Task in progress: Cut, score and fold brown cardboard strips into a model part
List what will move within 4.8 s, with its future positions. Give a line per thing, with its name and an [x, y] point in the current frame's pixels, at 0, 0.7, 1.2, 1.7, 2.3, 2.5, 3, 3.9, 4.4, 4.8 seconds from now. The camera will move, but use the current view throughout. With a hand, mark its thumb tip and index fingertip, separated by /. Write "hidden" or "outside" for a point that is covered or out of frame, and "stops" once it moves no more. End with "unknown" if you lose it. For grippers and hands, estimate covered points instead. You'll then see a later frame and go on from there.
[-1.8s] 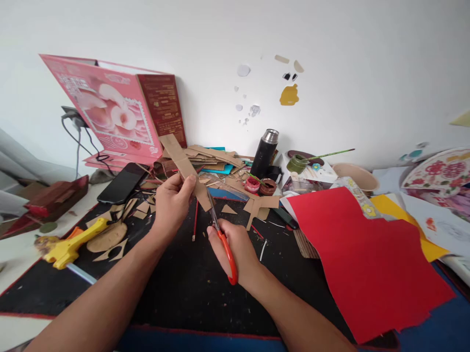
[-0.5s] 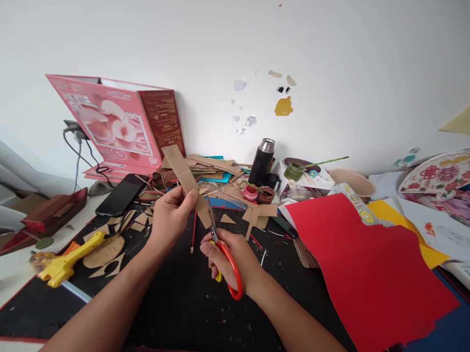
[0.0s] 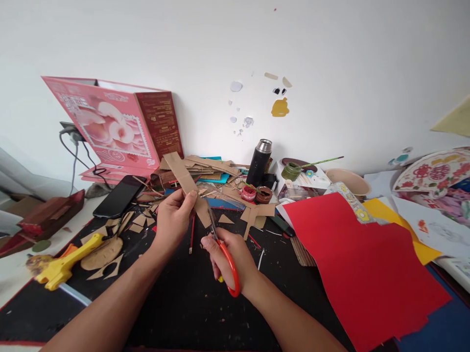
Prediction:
brown cardboard strip: [188, 187] [188, 188] [189, 188] [189, 189] [191, 187] [194, 189] [212, 185] [182, 180] [182, 180] [187, 182]
scissors with red and yellow handles: [219, 247] [219, 249] [217, 249] [217, 249] [233, 232] [231, 235] [236, 231] [215, 248] [207, 258] [210, 256]
left hand: [198, 192]/[196, 202] [196, 192]/[195, 204] [198, 193]/[197, 203] [199, 195]/[199, 204] [200, 193]/[196, 208] [204, 193]/[200, 209] [213, 200]/[215, 206] [182, 179]/[189, 181] [180, 176]/[188, 181] [186, 179]/[194, 185]
right hand: [200, 236]/[207, 251] [200, 237]/[207, 253] [201, 235]/[205, 253] [200, 236]/[209, 254] [223, 217]/[218, 231] [218, 220]/[214, 233] [224, 215]/[220, 227] [205, 234]/[192, 247] [195, 254]/[183, 256] [195, 250]/[185, 253]

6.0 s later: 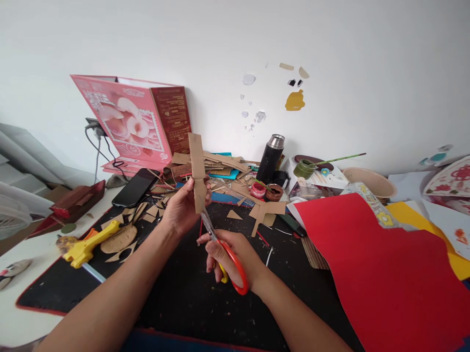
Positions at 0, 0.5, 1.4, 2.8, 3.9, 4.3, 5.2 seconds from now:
left hand: [197, 176]/[204, 179] [197, 180]/[204, 180] [199, 179]/[205, 179] [189, 171]/[198, 169] [192, 176]/[197, 177] [195, 178]/[201, 178] [196, 181]/[203, 179]
right hand: [203, 241]/[194, 244] [201, 239]/[197, 247] [196, 244]/[202, 250] [203, 247]/[209, 260] [184, 274]/[194, 250] [184, 264]/[196, 252] [202, 246]/[212, 260]

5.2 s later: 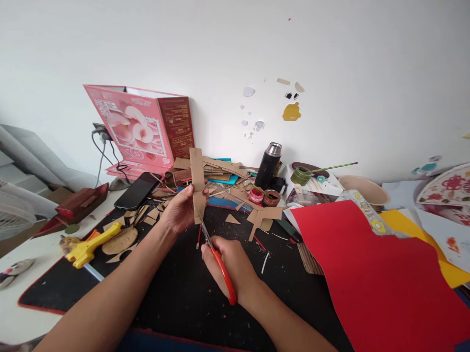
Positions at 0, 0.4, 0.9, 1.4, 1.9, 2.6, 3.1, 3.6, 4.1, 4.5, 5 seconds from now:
right hand: [201, 249]/[210, 262] [197, 250]/[204, 261] [190, 261]/[195, 255] [180, 283]/[193, 251] [180, 274]/[194, 252] [194, 252]/[204, 262] [199, 252]/[204, 263] [182, 277]/[194, 252] [182, 271]/[195, 251] [189, 256]/[203, 262] [192, 251]/[204, 264]

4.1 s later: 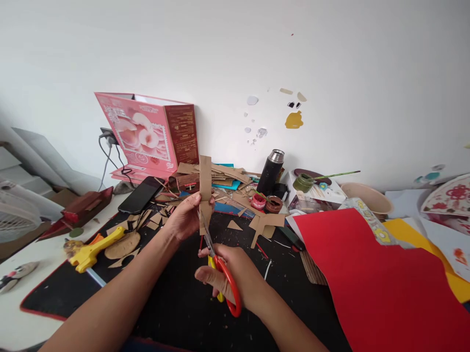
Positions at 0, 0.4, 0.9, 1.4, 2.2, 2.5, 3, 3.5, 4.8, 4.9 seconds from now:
right hand: [185, 278]/[197, 257] [192, 262]/[205, 268] [195, 257]/[207, 270] [202, 258]/[208, 273] [182, 282]/[196, 263] [185, 273]/[199, 266] [189, 270]/[203, 271] [197, 259]/[203, 269] [202, 259]/[204, 272] [202, 260]/[205, 271]

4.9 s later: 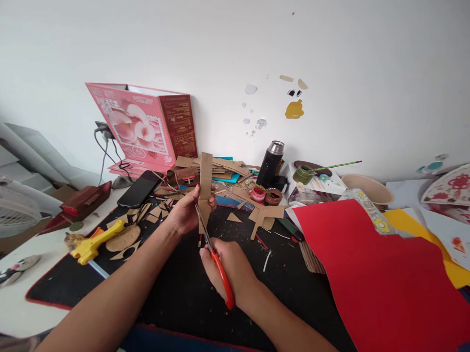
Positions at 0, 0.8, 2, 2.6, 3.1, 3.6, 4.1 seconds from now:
brown cardboard strip: [205, 192] [204, 190] [203, 190] [204, 191] [206, 192] [199, 187] [212, 204]
scissors with red and yellow handles: [213, 255] [212, 257] [212, 257] [213, 253] [213, 255] [219, 252] [257, 222]
left hand: [201, 186]/[214, 189] [201, 184]/[212, 189] [200, 185]/[212, 189] [200, 188]/[214, 189] [201, 188]/[214, 191] [198, 178]/[208, 184] [214, 197]/[220, 209]
right hand: [202, 251]/[204, 262] [201, 253]/[204, 265] [188, 261]/[198, 262] [191, 253]/[202, 261] [199, 252]/[206, 264] [198, 245]/[205, 256] [254, 200]/[241, 213]

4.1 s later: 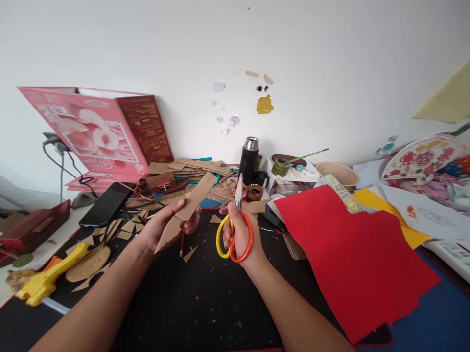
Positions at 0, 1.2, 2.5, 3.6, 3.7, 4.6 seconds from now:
brown cardboard strip: [187, 209] [205, 210] [169, 183] stops
scissors with red and yellow handles: [236, 221] [248, 215] [208, 244] stops
left hand: [188, 201]/[198, 214] [204, 223]/[214, 228] [179, 188]/[174, 197] [179, 189]/[175, 196] [179, 190]/[174, 196] [182, 192]/[178, 196]
right hand: [230, 199]/[221, 214] [241, 196]/[242, 216] [192, 236]/[186, 232] [185, 253]/[189, 232] [181, 256]/[188, 233] [184, 244]/[190, 236]

